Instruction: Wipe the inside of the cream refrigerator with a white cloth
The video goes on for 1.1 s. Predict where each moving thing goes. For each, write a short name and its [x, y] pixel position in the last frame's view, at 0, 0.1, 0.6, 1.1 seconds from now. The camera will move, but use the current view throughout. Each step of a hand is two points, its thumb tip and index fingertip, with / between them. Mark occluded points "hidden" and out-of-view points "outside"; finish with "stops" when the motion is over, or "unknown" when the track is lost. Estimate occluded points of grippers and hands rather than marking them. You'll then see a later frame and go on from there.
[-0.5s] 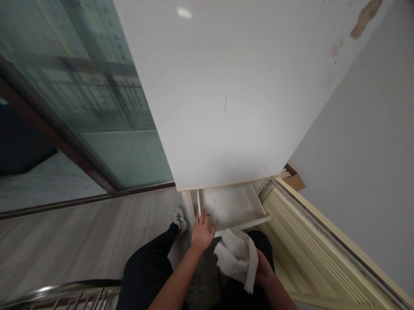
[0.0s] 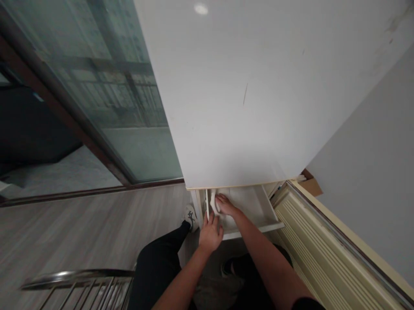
white cloth: [215, 202] [220, 206] [222, 204] [246, 209]
right hand: [217, 197]/[212, 196] [210, 208]/[209, 201] [218, 197]/[221, 191] [237, 203]/[245, 194]

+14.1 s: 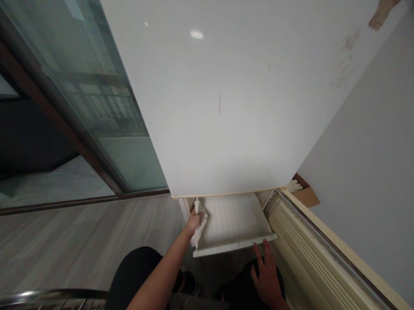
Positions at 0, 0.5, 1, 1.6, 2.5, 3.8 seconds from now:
white cloth: hidden hidden [231, 253] [263, 240] [229, 254] [242, 235]
right hand: [255, 264]/[255, 245] [255, 264]/[255, 245] [259, 264]/[256, 244] [266, 259]/[271, 243] [260, 257]/[270, 242] [260, 257]/[265, 242]

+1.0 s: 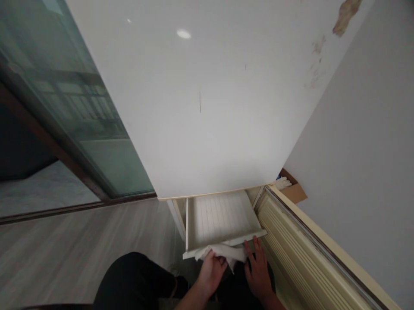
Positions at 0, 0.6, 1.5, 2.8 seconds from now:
white cloth: [221, 253] [253, 238] [220, 255] [232, 234]
left hand: [220, 249]/[221, 243] [260, 234]/[265, 237] [210, 249]/[212, 247] [231, 230]/[230, 227]
right hand: [249, 262]/[246, 243] [256, 256]/[261, 240] [251, 255]/[260, 239] [251, 255]/[256, 240]

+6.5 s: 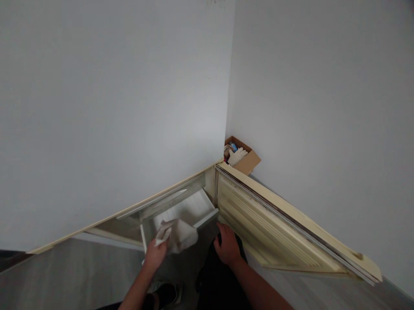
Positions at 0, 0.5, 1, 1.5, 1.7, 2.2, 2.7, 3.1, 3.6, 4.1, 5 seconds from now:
white cloth: [176, 234] [188, 238] [190, 242] [191, 244] [183, 239] [174, 241] [183, 246] [168, 229] [167, 226] [196, 238] [208, 243]
left hand: [169, 237]/[168, 235] [182, 243]/[184, 236] [181, 250]/[185, 240] [187, 252]/[189, 241] [182, 241]/[183, 237] [164, 239]/[174, 235] [172, 237]/[180, 231] [167, 230]/[168, 225] [144, 228]/[152, 220] [194, 232]/[197, 221] [205, 248]/[206, 238]
right hand: [218, 239]/[216, 225] [217, 239]/[215, 226] [217, 239]/[215, 227] [218, 239]/[216, 227] [217, 239]/[216, 227] [217, 238]/[216, 228] [217, 239]/[215, 228] [217, 239]/[215, 228] [217, 239]/[215, 228] [213, 241]/[214, 229] [217, 241]/[214, 240]

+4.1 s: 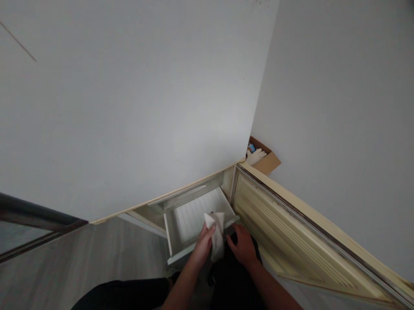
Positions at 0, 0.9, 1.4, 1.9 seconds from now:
white cloth: [215, 232] [225, 239] [226, 240] [203, 248]
left hand: [214, 226]/[216, 216] [223, 243]/[224, 233] [226, 247]/[225, 232] [190, 234]/[196, 232]
right hand: [230, 237]/[231, 226] [233, 238]/[230, 237] stops

